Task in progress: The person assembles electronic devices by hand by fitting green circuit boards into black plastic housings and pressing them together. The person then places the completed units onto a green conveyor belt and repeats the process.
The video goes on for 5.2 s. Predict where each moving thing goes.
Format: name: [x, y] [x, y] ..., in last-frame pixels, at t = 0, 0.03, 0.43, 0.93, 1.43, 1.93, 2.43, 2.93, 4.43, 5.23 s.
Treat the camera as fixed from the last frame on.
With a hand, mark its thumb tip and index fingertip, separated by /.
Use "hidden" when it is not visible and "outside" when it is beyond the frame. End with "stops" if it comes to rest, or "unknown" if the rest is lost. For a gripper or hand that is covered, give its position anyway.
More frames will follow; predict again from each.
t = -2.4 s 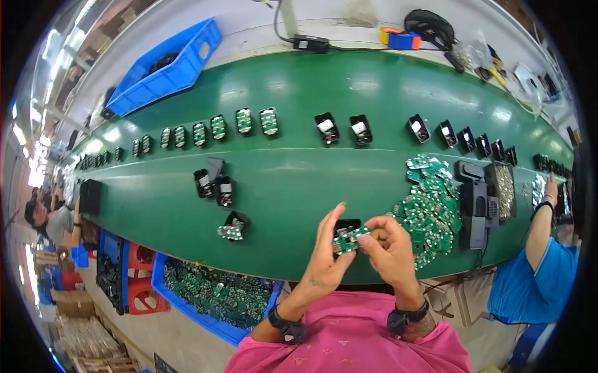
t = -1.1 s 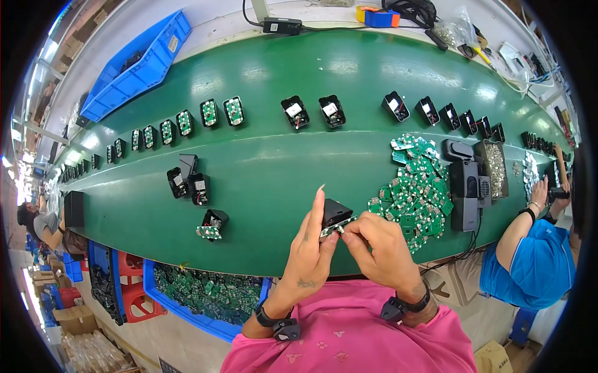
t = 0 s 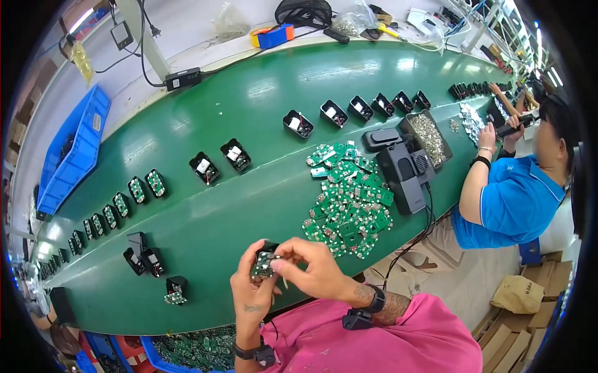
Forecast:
black plastic housing: [266, 256] [265, 256] [266, 251] [262, 251] [260, 252] [257, 251] [254, 248] [185, 227] [154, 183] [154, 183]
green circuit board: [264, 264] [263, 266] [278, 266] [267, 261] [260, 255] [257, 253] [254, 250] [182, 228] [153, 183] [153, 183]
black plastic housing: [235, 155] [235, 155] [235, 155] [235, 155] [235, 155] [235, 155] [235, 155] [213, 158] [260, 231] [286, 250]
green circuit board: hidden hidden hidden hidden hidden hidden hidden hidden [328, 155] [302, 224]
left hand: [276, 271]/[261, 243] [277, 270]/[261, 244] [272, 263]/[260, 240] [259, 267]/[250, 239] [255, 257]/[250, 238] [251, 249]/[250, 235] [252, 246]/[250, 234] [180, 223]/[181, 212] [269, 238]/[227, 211] [270, 250]/[284, 253]
right hand: [274, 263]/[276, 257] [272, 266]/[274, 260] [282, 266]/[292, 271] [271, 258]/[282, 262] [268, 252]/[265, 238] [266, 250]/[253, 226] [265, 245]/[253, 226] [222, 189]/[199, 169] [337, 159]/[332, 153] [292, 239]/[289, 227]

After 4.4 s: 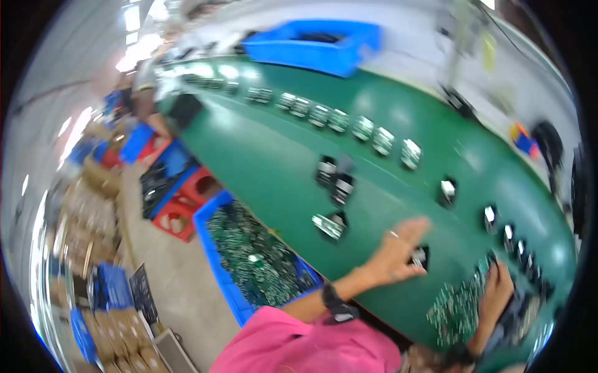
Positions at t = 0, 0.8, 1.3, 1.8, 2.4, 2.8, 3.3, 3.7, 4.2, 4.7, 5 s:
black plastic housing: [420, 257] [440, 284] [419, 290] [424, 283] [431, 285] [438, 281] [447, 274] [440, 275] [434, 273] [418, 273] [418, 268]
green circuit board: [491, 260] [453, 283] [421, 283] [422, 283] [417, 285] [429, 285] [439, 285] [434, 286] [432, 282] [421, 272] [414, 272]
left hand: [419, 268]/[423, 225] [422, 277]/[421, 287] [416, 287]/[413, 291] [415, 294]/[420, 288] [415, 292]/[428, 268] [417, 290]/[432, 263] [421, 286]/[443, 261] [416, 289]/[443, 266] [414, 287]/[436, 263] [410, 285]/[423, 257] [414, 281]/[421, 253]
right hand: [493, 268]/[494, 261] [439, 285]/[444, 276] [424, 294]/[427, 285] [424, 298]/[427, 287] [421, 294]/[425, 283] [431, 290]/[433, 289] [431, 294]/[430, 298] [427, 294]/[426, 299] [424, 291]/[426, 295] [427, 278]/[427, 283] [417, 279]/[419, 283]

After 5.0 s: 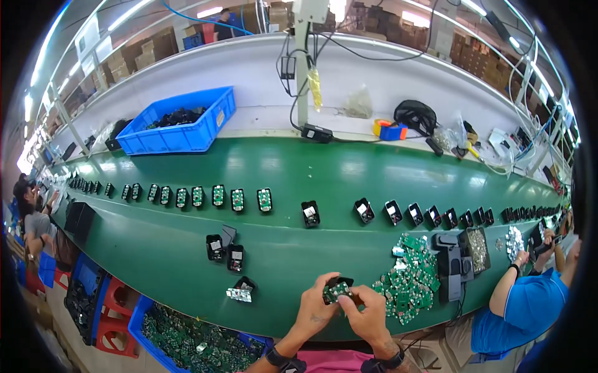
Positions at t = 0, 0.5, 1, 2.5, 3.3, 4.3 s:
black plastic housing: [338, 287] [341, 287] [342, 284] [336, 282] [328, 207] [328, 207]
green circuit board: [337, 292] [341, 298] [344, 290] [336, 284] [328, 206] [328, 206]
black plastic housing: [310, 214] [310, 214] [310, 214] [310, 214] [310, 214] [329, 275]
green circuit board: hidden hidden hidden hidden [381, 297] [351, 288]
left hand: [344, 298]/[336, 274] [335, 293]/[334, 272] [330, 298]/[334, 267] [328, 280]/[327, 271] [299, 221]/[280, 188] [305, 277]/[311, 263]
right hand: [343, 296]/[347, 297] [343, 296]/[347, 303] [347, 291]/[351, 297] [338, 282]/[336, 267] [379, 305]/[381, 284] [356, 293]/[356, 282]

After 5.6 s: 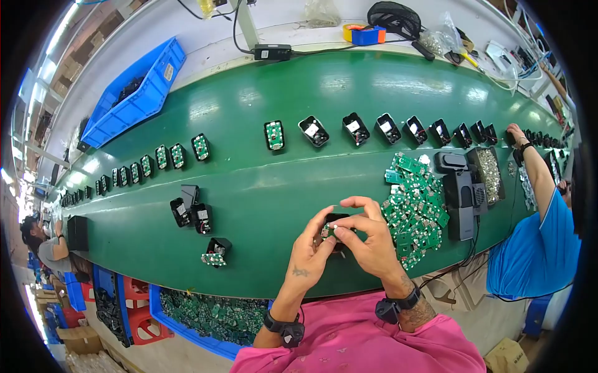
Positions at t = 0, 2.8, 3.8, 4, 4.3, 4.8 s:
black plastic housing: [336, 229] [313, 273] [319, 264] [317, 265] [301, 248] [351, 217]
green circuit board: [330, 232] [321, 284] [327, 275] [324, 276] [303, 255] [362, 225]
left hand: [332, 238]/[329, 209] [318, 286]/[294, 273] [324, 277]/[301, 265] [321, 279]/[297, 267] [300, 255]/[276, 239] [355, 230]/[341, 202]
right hand: [337, 232]/[334, 224] [293, 282]/[290, 272] [335, 299]/[338, 292] [412, 306]/[421, 289] [413, 266]/[415, 265] [378, 240]/[382, 222]

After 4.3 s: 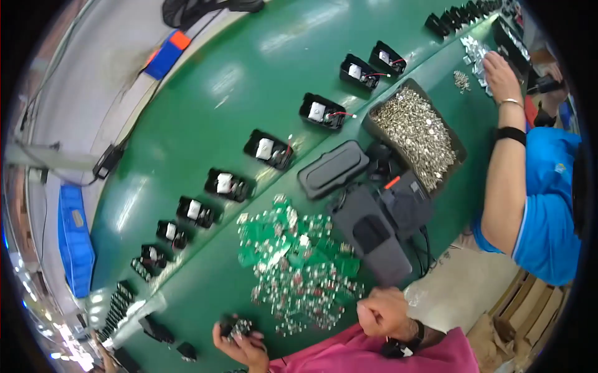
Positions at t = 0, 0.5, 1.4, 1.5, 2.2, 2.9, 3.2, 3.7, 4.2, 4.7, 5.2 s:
black plastic housing: [234, 327] [232, 321] [234, 321] [235, 322] [229, 341] [231, 318] [229, 318] [248, 323] [232, 321] [236, 325] [230, 325]
green circuit board: [241, 329] [233, 338] [237, 333] [237, 334] [235, 352] [234, 326] [231, 330] [257, 336] [238, 334] [236, 329] [229, 328]
left hand: [233, 336]/[213, 326] [238, 335]/[214, 312] [243, 333]/[229, 311] [242, 333]/[225, 311] [236, 355]/[213, 336] [234, 328]/[215, 312] [241, 329]/[213, 308] [255, 332]/[233, 319] [236, 332]/[213, 318] [227, 330]/[221, 311] [220, 325]/[215, 311]
right hand: [359, 309]/[361, 309] [251, 354]/[236, 349] [244, 350]/[237, 343] [243, 349]/[237, 342] [246, 361]/[248, 361] [245, 334]/[246, 325] [238, 331]/[248, 324] [248, 335]/[260, 334] [233, 337]/[250, 337] [236, 328]/[238, 318] [227, 325]/[213, 311]

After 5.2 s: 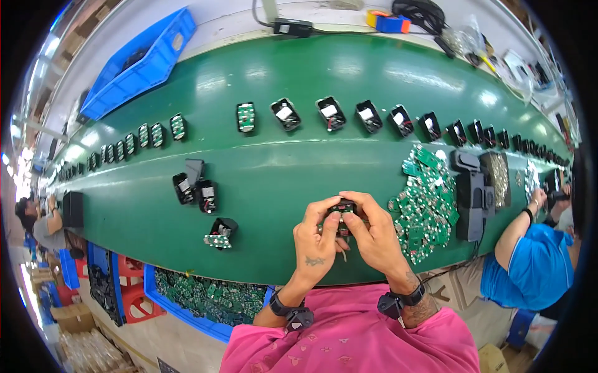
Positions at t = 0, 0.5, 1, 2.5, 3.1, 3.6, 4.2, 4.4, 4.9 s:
black plastic housing: [342, 217] [227, 129] [205, 121] stops
green circuit board: [342, 219] [226, 129] [205, 119] stops
black plastic housing: [285, 115] [285, 115] [285, 115] [342, 236] [355, 224] [337, 210] [321, 224] [333, 220] [371, 222]
green circuit board: hidden hidden hidden hidden hidden hidden [432, 159] [447, 180] [385, 225]
left hand: [334, 212]/[334, 198] [221, 126]/[226, 116] [221, 113]/[206, 92] [352, 268]/[326, 217] [365, 249]/[349, 202] [334, 220]/[323, 193] [309, 219]/[324, 216] [332, 212]/[339, 213] [369, 224]/[378, 218]
right hand: [347, 213]/[343, 193] [306, 203]/[308, 176] [446, 221]/[447, 215] [447, 265]/[444, 259] [430, 267]/[433, 262] [403, 164]/[413, 154] [438, 178]/[441, 167] [449, 186]/[450, 175] [399, 220]/[390, 215]

